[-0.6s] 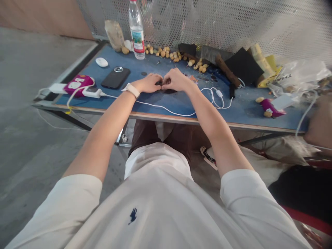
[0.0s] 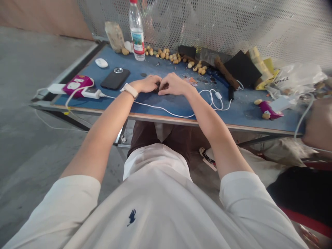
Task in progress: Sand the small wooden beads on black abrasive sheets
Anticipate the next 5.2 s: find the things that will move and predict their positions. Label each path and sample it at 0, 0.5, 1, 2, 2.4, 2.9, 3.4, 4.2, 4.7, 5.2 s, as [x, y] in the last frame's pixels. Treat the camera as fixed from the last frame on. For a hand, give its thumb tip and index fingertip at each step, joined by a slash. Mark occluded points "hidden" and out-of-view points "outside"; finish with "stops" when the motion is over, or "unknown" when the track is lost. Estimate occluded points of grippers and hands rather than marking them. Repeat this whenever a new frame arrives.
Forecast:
right hand: [155, 93]/[158, 91] [157, 93]/[160, 90] [159, 92]/[162, 90] [160, 87]/[162, 84] [161, 91]/[165, 88] [159, 94]/[162, 91] [157, 94]/[162, 91] [164, 88]/[164, 89] [163, 87]/[165, 86] [164, 84]/[166, 84]

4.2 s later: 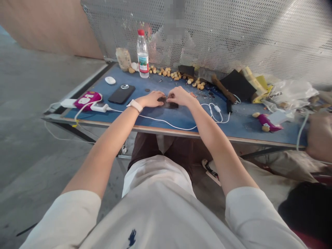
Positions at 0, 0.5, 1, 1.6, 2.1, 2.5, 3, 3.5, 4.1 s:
left hand: [162, 104]/[166, 99] [162, 104]/[166, 99] [163, 104]/[166, 98] [164, 104]/[167, 98] [164, 104]/[166, 98] [168, 107]/[168, 99] [170, 106]/[168, 100] [167, 109]/[166, 95] [169, 109]/[166, 96]
right hand: [166, 103]/[167, 103] [166, 102]/[168, 101] [166, 99]/[168, 99] [166, 99]/[168, 99] [162, 96]/[167, 94] [169, 100]/[172, 98] [168, 102]/[170, 101] [170, 102]/[167, 99] [168, 101]/[168, 99]

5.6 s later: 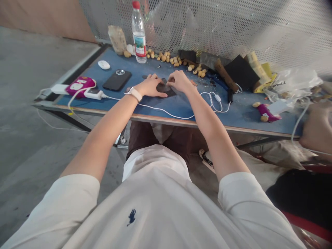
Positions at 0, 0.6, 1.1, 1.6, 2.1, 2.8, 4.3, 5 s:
right hand: [165, 84]/[166, 85] [166, 88]/[168, 88] [165, 91]/[168, 90] [164, 92]/[167, 91] [166, 93]/[169, 91] [166, 90]/[167, 88] [163, 93]/[166, 90] [164, 95]/[167, 92]

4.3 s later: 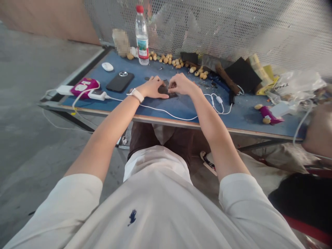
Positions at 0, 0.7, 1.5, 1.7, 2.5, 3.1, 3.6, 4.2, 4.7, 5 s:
right hand: [165, 94]/[168, 91] [166, 97]/[169, 93] [171, 94]/[168, 91] [175, 92]/[172, 90] [175, 91]/[173, 89] [167, 85]/[172, 87] [168, 87]/[172, 87] [170, 90]/[174, 87] [173, 88]/[178, 88] unknown

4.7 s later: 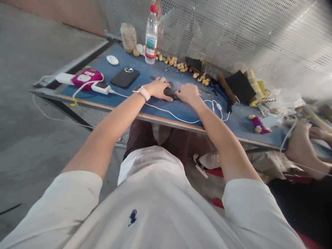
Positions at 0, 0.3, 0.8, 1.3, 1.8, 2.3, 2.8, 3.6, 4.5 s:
small wooden bead: hidden hidden [202, 80] [194, 82] [188, 85] [181, 87] [186, 83] [199, 75] [193, 82]

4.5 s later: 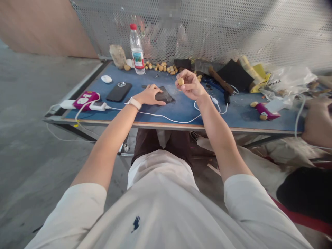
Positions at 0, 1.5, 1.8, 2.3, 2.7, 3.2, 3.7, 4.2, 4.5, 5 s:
small wooden bead: [181, 82] [172, 95] [172, 94] [173, 96] stops
right hand: [177, 87]/[181, 78] [171, 100]/[170, 96] [171, 100]/[170, 95] [174, 100]/[170, 97] [172, 98]/[170, 97] [171, 98]/[172, 98] [171, 101]/[171, 98] [173, 101]/[172, 100] stops

